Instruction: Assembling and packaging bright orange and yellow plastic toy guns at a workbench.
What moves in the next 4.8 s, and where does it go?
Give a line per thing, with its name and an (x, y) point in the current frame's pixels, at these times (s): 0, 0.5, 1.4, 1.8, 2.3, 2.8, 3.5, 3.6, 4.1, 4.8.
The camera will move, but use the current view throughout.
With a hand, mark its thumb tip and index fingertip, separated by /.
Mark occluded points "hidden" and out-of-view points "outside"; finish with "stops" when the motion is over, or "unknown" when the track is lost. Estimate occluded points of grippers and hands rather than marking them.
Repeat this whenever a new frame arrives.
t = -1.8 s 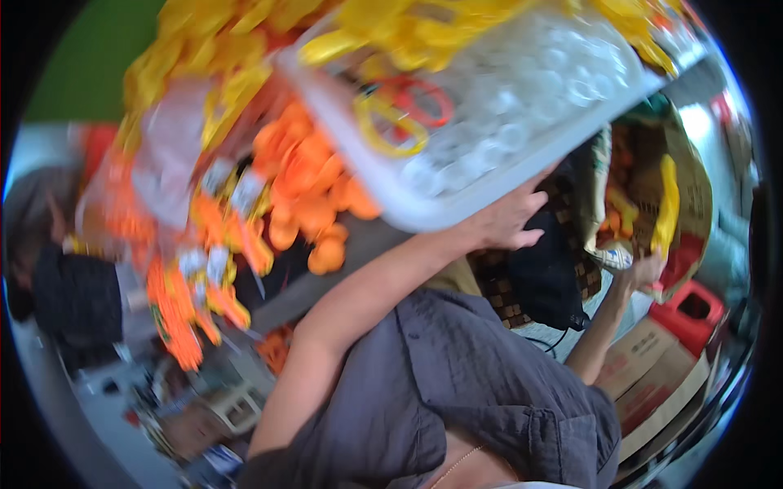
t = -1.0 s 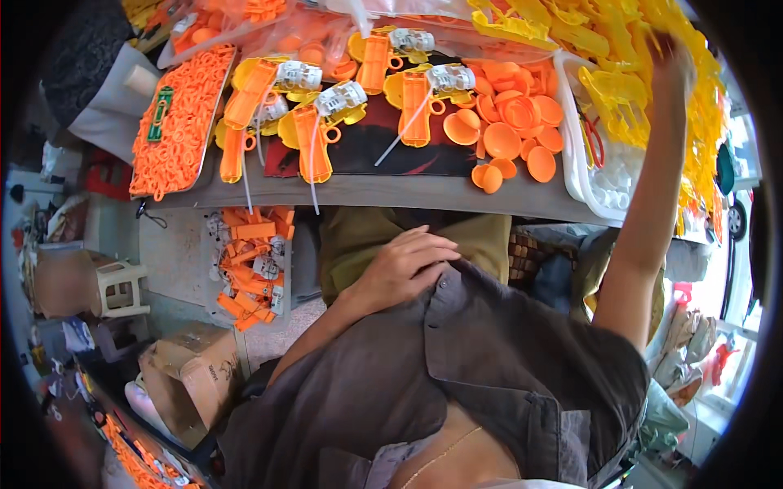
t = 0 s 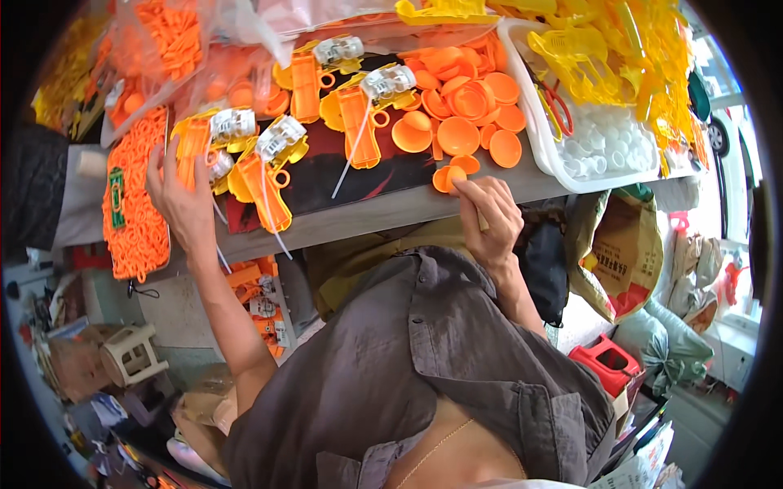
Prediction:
partly assembled yellow and orange toy gun: (363, 108) (363, 108) (367, 88) (136, 148) (138, 140) (134, 152) stops
pile of orange round caps: (462, 110) (462, 110) (462, 110) (462, 110) (462, 110) (462, 110) (461, 92) (460, 81) (447, 77) (446, 76)
left hand: (200, 156)/(177, 136) (389, 138)/(374, 82) (362, 120)/(353, 50) (145, 180)/(118, 135) (143, 164)/(122, 124) (252, 142)/(250, 114) (459, 162)/(457, 102) (461, 154)/(461, 95) (453, 130)/(455, 89) (432, 26)/(440, 9)
right hand: (464, 190)/(459, 177) (480, 169)/(477, 153) (426, 167)/(407, 152) (424, 154)/(412, 138) (425, 172)/(416, 156) (430, 164)/(415, 147) (465, 160)/(487, 116) (469, 150)/(484, 106) (458, 131)/(458, 94) (433, 160)/(426, 135)

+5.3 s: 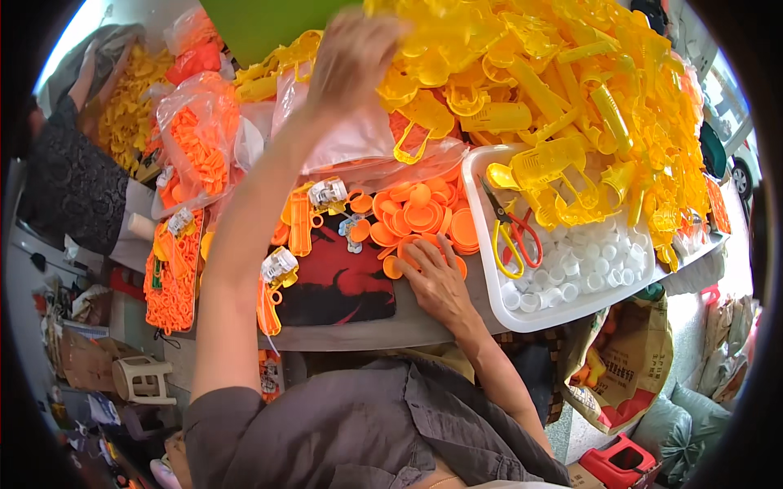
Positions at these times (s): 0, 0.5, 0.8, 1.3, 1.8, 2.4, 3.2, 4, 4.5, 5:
yellow gun body half with grip: hidden hidden hidden (355, 291) (341, 273) (342, 262) stops
white motor mechanism with tube: hidden hidden hidden hidden hidden hidden hidden (232, 384) (231, 338) (210, 372)
left hand: (397, 45)/(402, 25) (322, 87)/(321, 75) (283, 56)/(277, 50) (330, 323)/(333, 316) (351, 321)/(339, 291) (315, 347)/(313, 340) (232, 367)/(238, 378) (231, 384)/(226, 383) (228, 329)/(223, 335) (205, 369)/(195, 362)
right hand: (414, 277)/(401, 263) (414, 273)/(403, 258) (411, 277)/(405, 262) (431, 266)/(423, 257) (398, 289)/(395, 263) (416, 237)/(407, 209) (445, 224)/(442, 211) (447, 214)/(438, 207) (450, 218)/(437, 213) (443, 220)/(429, 215)

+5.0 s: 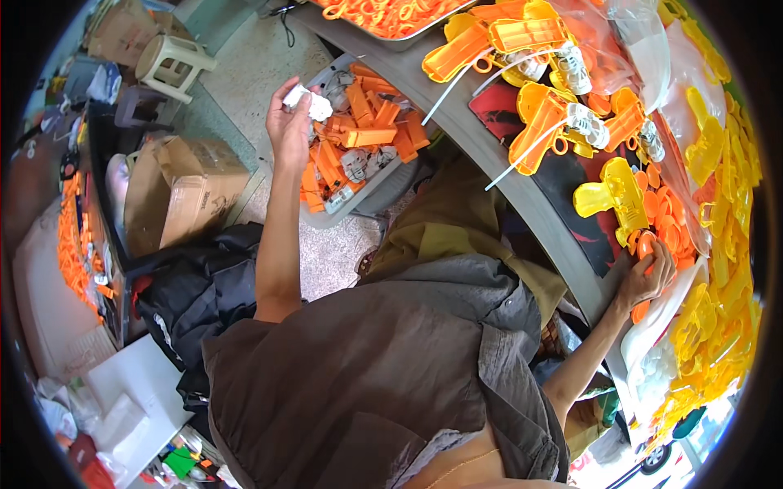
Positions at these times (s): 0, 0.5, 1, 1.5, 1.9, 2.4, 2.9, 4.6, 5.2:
yellow gun body half with grip: (618, 196) (618, 196) (618, 196) (607, 190) (599, 190) (609, 197) (610, 202) (592, 186) (592, 186)
white motor mechanism with tube: (310, 103) (412, 147) (571, 346) (625, 297) (617, 285) (607, 271) (598, 258) (609, 224) (617, 269)
orange rectangular battery holder: (365, 137) (452, 213) (557, 289) (650, 315) (636, 312) (636, 312) (636, 312) (644, 283) (661, 254)
left hand: (307, 94)/(299, 77) (385, 161)/(395, 37) (513, 412)/(533, 421) (601, 170)/(620, 154) (600, 191)/(611, 173) (612, 193)/(627, 183) (614, 200)/(631, 193) (623, 214)/(624, 208) (610, 252)/(621, 254)
right hand: (655, 252)/(657, 240) (507, 211)/(507, 182) (620, 301)/(597, 297) (642, 269)/(635, 261) (612, 228)/(611, 226) (613, 233)/(616, 233) (610, 229)/(611, 233) (629, 300)/(647, 295) (638, 278)/(649, 265)

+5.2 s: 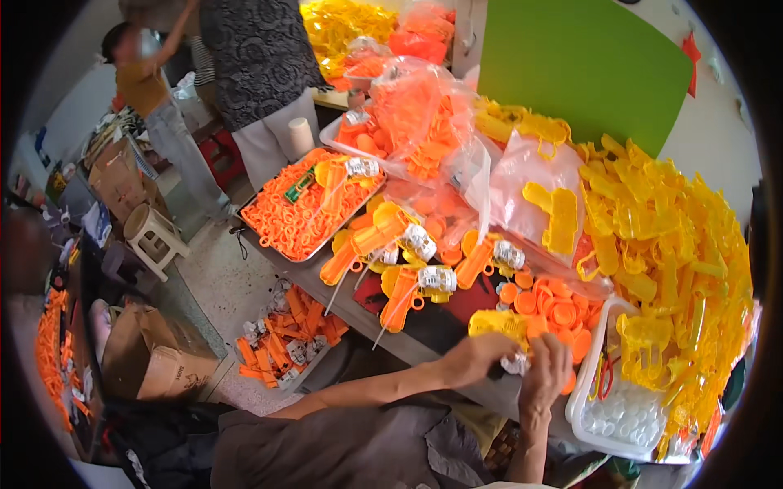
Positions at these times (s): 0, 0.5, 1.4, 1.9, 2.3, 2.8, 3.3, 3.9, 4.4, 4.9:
white motor mechanism with tube: (515, 362) (513, 355) (510, 334) (502, 324) (505, 324) (508, 329) stops
orange rectangular battery holder: (536, 328) (478, 328) (478, 311) (475, 313) (475, 314) (475, 313) (472, 312) (476, 309) stops
left hand: (497, 353)/(508, 349) (465, 337)/(481, 312) (466, 327)/(476, 314) (464, 330)/(478, 319) (465, 330)/(479, 317) (466, 330)/(481, 316) (463, 326)/(476, 313) (466, 327)/(476, 315) (485, 323)/(487, 317) (483, 326)/(493, 318)
right hand: (536, 357)/(537, 342) (498, 367)/(530, 346) (522, 335)/(530, 329) (502, 319)/(500, 308) (502, 325)/(501, 308) (503, 334)/(509, 314) (506, 348)/(521, 324) (505, 355)/(522, 329) (506, 355)/(521, 327) (506, 347)/(526, 327)

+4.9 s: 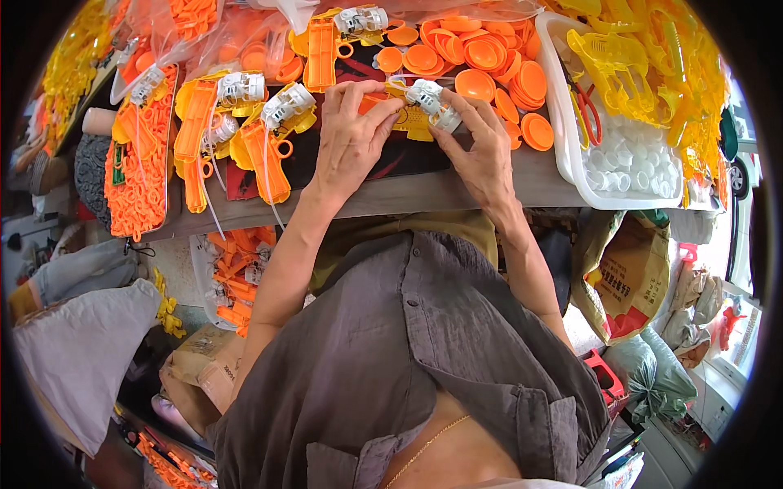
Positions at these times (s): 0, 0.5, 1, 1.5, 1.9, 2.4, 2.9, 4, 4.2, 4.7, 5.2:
yellow gun body half with grip: (404, 116) (404, 116) (404, 116) (404, 116) (404, 116) (404, 116) (409, 114) (385, 114) (388, 110) (375, 110) (364, 106)
white motor mechanism with tube: (432, 104) (418, 99) (433, 100) (429, 103) (396, 101) (413, 101) (401, 94) (415, 82) (417, 84) (404, 109) (408, 104)
orange rectangular battery holder: (369, 105) (360, 132) (352, 159) (352, 159) (352, 159) (352, 159) (352, 159) (339, 151) (334, 152) (353, 135) (354, 109)
left hand: (392, 120)/(396, 104) (385, 95)/(379, 83) (391, 87)/(387, 79) (398, 103)/(410, 73) (389, 115)/(393, 75) (393, 111)/(405, 73) (384, 107)/(395, 68) (390, 96)/(406, 56) (391, 98)/(405, 57) (358, 101)/(360, 92) (391, 146)/(396, 125)
right hand: (438, 129)/(447, 92) (422, 122)/(433, 87) (426, 123)/(439, 90) (425, 122)/(430, 77) (416, 123)/(422, 111) (406, 119)/(414, 106) (412, 140)/(421, 73) (401, 121)/(426, 55) (394, 124)/(424, 57) (412, 144)/(414, 95) (416, 131)/(413, 96)

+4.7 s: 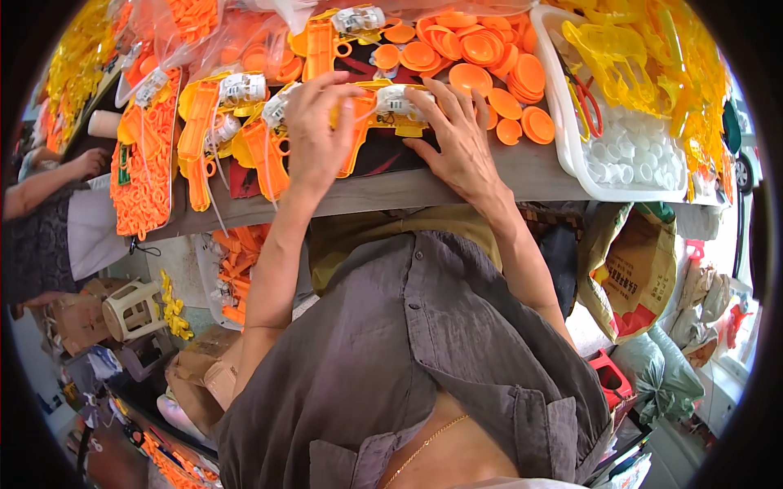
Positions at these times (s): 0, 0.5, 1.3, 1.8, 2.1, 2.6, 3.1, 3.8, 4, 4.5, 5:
orange rectangular battery holder: (352, 132) (353, 107) hidden hidden hidden hidden hidden hidden (355, 113) stops
small orange ring trigger: hidden hidden hidden hidden hidden hidden hidden hidden hidden (411, 155) (382, 133)
left hand: (356, 98)/(358, 90) (390, 143)/(394, 122) (389, 131)/(395, 106) (398, 135)/(402, 105) (390, 137)/(393, 107) (395, 142)/(398, 107) (399, 139)/(403, 108) (395, 132)/(395, 103) (379, 122)/(375, 95) (366, 122)/(355, 115) (360, 114)/(352, 110)
right hand: (411, 140)/(411, 91) (414, 127)/(410, 93) (423, 40)/(421, 29) (431, 8)/outside outside outside (354, 5)/(341, 4) (364, 4)/outside (429, 98)/(431, 92) (421, 172)/(415, 144) (389, 149)/(387, 128)

